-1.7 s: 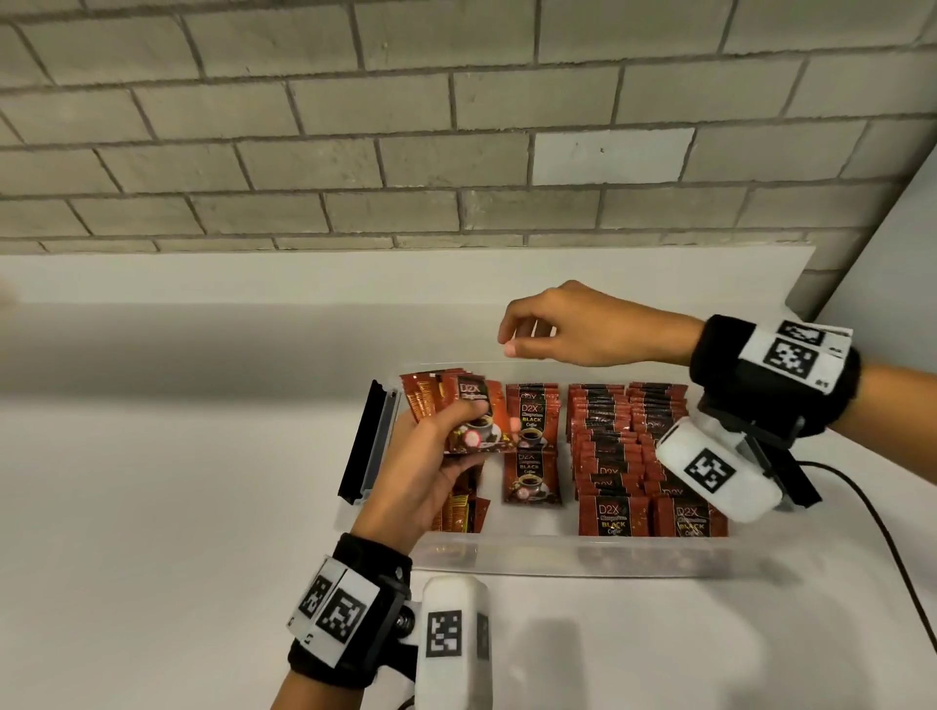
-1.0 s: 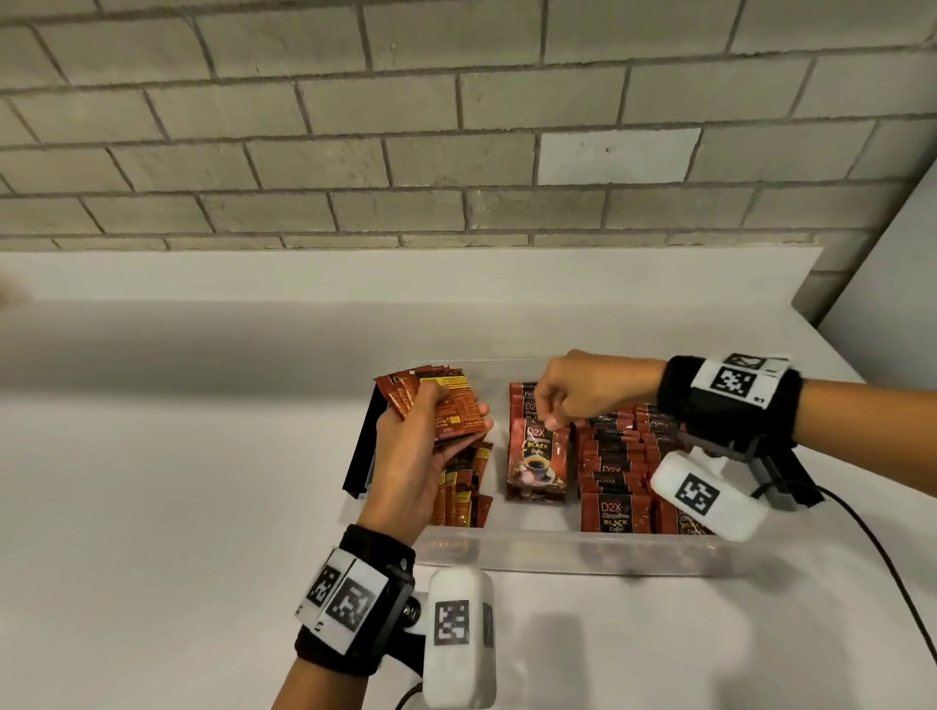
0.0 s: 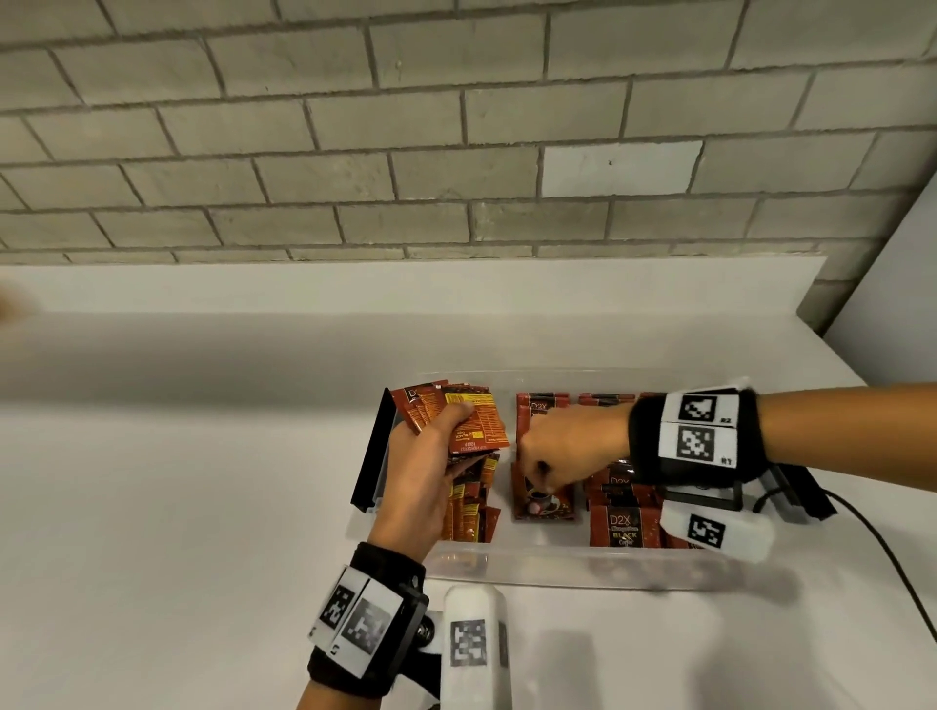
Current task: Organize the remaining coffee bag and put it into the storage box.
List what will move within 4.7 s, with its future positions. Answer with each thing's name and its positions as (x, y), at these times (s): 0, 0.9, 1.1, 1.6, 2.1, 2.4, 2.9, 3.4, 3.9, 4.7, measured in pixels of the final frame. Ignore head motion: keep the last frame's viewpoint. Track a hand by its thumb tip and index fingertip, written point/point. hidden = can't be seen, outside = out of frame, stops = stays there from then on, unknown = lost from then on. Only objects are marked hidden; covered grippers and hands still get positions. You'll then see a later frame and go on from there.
red coffee sachet: (543, 492) (532, 460) (532, 462) (540, 471) (540, 449) (540, 450) (544, 451) (549, 477) (549, 477) hidden
red coffee sachet: (476, 420) (474, 420) (473, 419) (471, 418) (473, 421) (472, 420) (473, 419) (485, 421) (514, 388) (548, 502)
right hand: (540, 484)/(540, 490) (532, 447)/(544, 449) (535, 461)/(537, 446) (538, 485)/(544, 444) (536, 455)/(523, 380) (539, 451)/(495, 386) (531, 449)/(488, 408) (503, 396)/(500, 364) (532, 386)/(521, 389) (542, 433)/(545, 436)

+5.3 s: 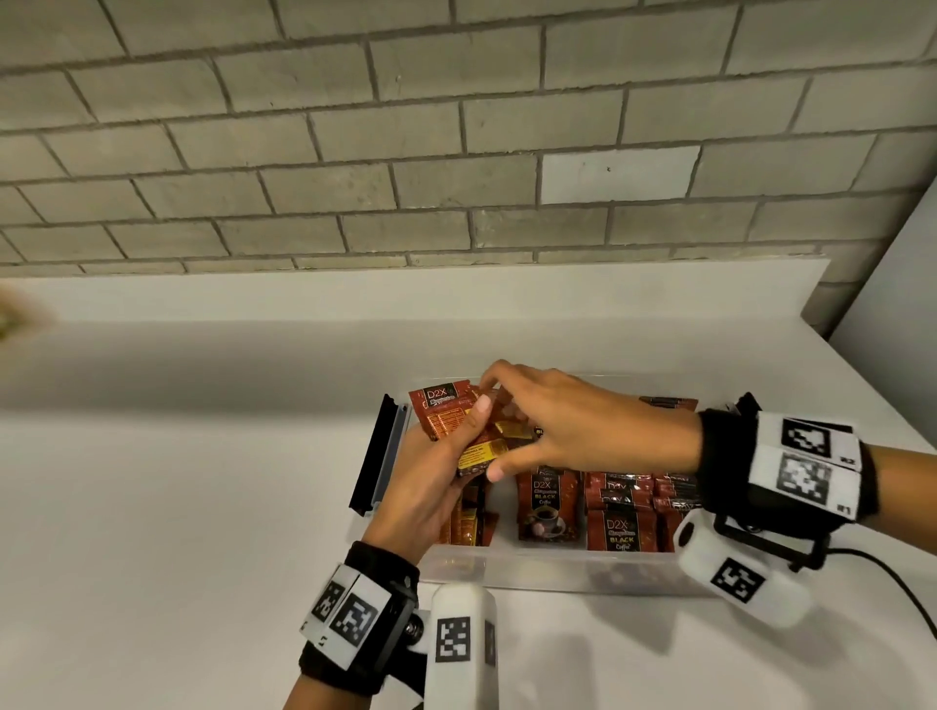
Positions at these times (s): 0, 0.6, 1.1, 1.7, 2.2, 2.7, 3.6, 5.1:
red coffee sachet: (492, 430) (542, 450) (540, 503) (531, 514) (531, 514) hidden hidden hidden
red coffee sachet: hidden (467, 429) (482, 414) (500, 418) (503, 419) (546, 492) (550, 526) hidden
red coffee sachet: hidden hidden hidden hidden hidden (449, 426) (500, 422) (545, 527)
left hand: (488, 402)/(499, 394) (466, 407)/(470, 404) (480, 415)/(467, 397) (491, 414)/(479, 396) (489, 414)/(495, 412) (466, 413)/(469, 408) (509, 427)/(496, 402) (466, 412)/(483, 416)
right hand: (484, 474)/(474, 391) (537, 421)/(524, 415) (533, 473)/(542, 470) (531, 381)/(502, 362) (521, 399)/(496, 390) (536, 462)/(528, 459) (512, 393)/(511, 388) (533, 472)/(519, 476)

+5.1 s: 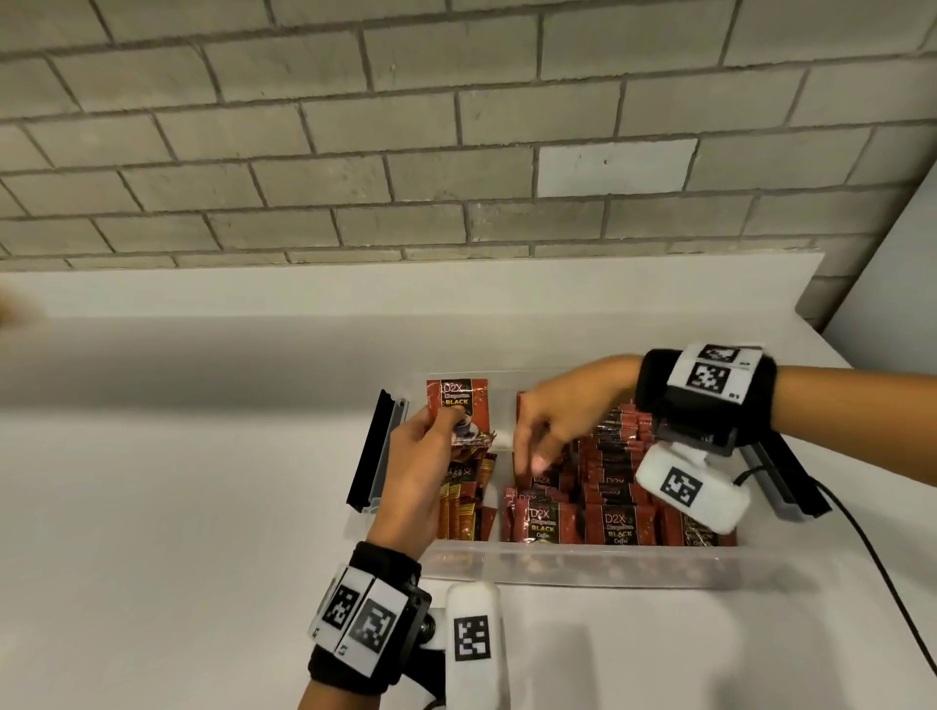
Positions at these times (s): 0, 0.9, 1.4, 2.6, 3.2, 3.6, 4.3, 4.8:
left hand: (463, 407)/(481, 411) (551, 531)/(516, 433) (521, 516)/(523, 481) (543, 500)/(531, 432) (553, 485)/(516, 438) (566, 490)/(543, 447) (543, 467)/(516, 412) (541, 472)/(529, 424)
right hand: (531, 466)/(517, 470) (668, 503)/(632, 507) (519, 523)/(539, 546) (557, 429)/(559, 415) (565, 444)/(548, 413) (568, 449)/(546, 404) (564, 439)/(539, 403) (582, 459)/(593, 450)

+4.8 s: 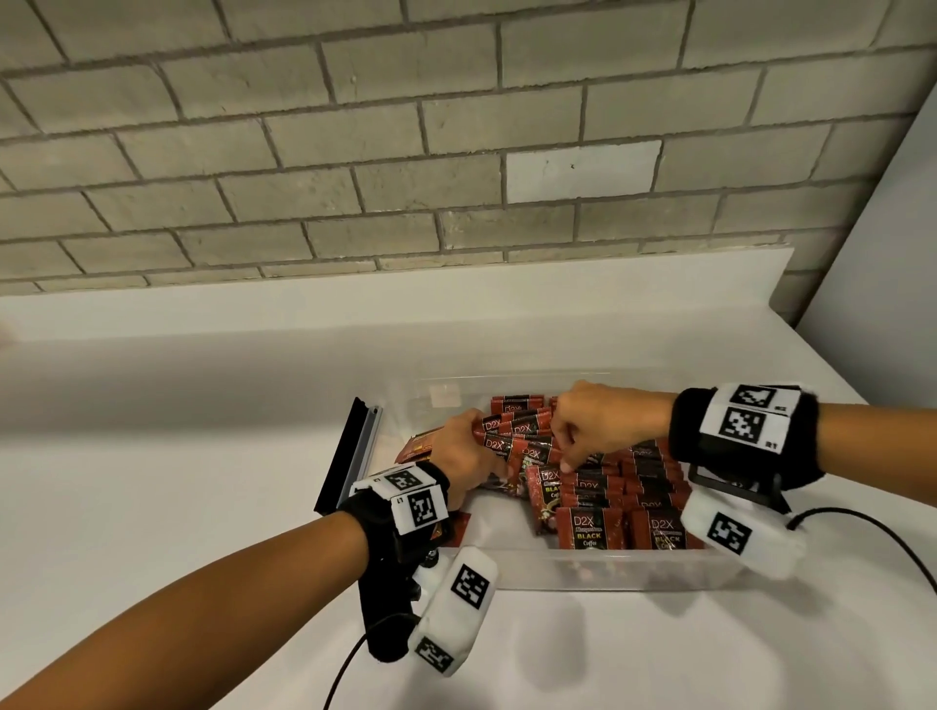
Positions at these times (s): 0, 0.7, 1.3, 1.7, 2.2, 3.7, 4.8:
left hand: (515, 481)/(503, 432) (515, 483)/(502, 431) (532, 463)/(495, 409) (535, 461)/(501, 404) (523, 451)/(473, 419) (503, 498)/(489, 444) (536, 506)/(478, 431)
right hand: (555, 466)/(566, 457) (546, 451)/(567, 431) (558, 428)/(549, 410) (565, 455)/(567, 454) (550, 435)/(573, 447) (584, 437)/(592, 445) (545, 465)/(559, 436)

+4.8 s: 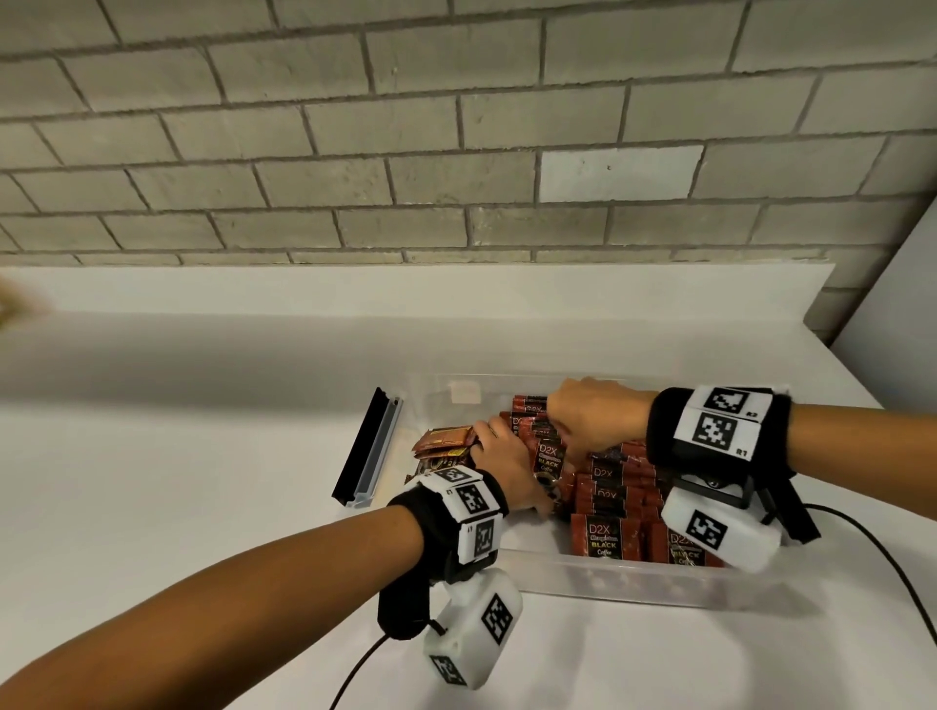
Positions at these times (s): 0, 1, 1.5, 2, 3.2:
stack of red and orange coffee sachets: (444, 447) (444, 447) (444, 447) (440, 483) (534, 364)
left hand: (551, 510)/(496, 430) (537, 472)/(534, 457) (418, 426)/(448, 404) (363, 449)/(397, 419) (511, 362)/(500, 348)
right hand: (563, 469)/(581, 441) (557, 464)/(570, 440) (486, 428)/(496, 440) (435, 450)/(426, 451) (527, 347)/(523, 318)

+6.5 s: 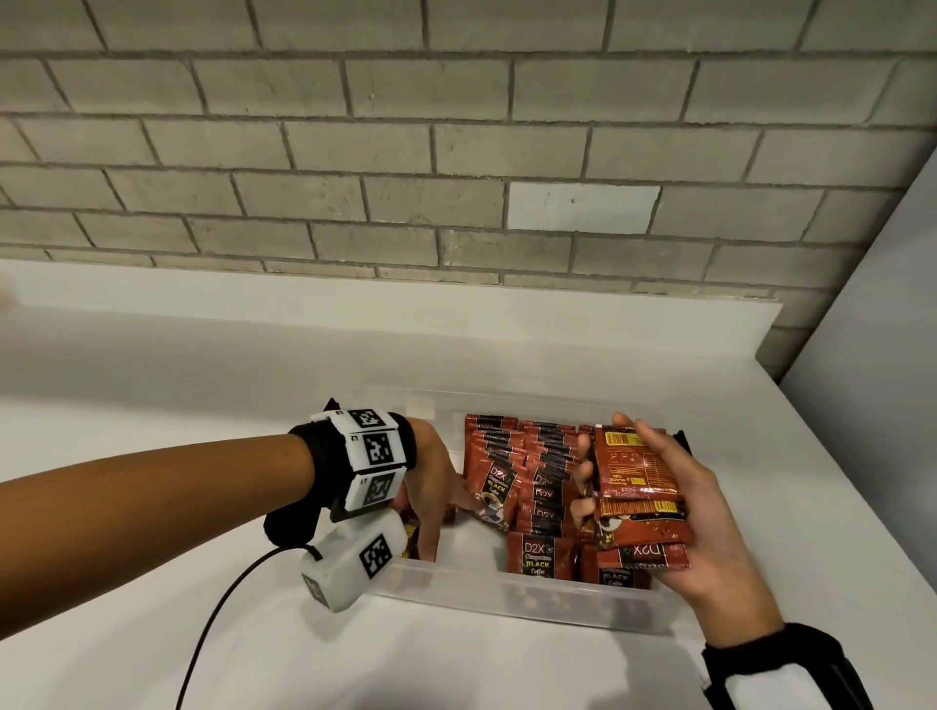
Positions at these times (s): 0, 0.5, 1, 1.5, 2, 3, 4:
stack of red and orange coffee sachets: hidden hidden (612, 482) (575, 464) (565, 460) (568, 447) (569, 458)

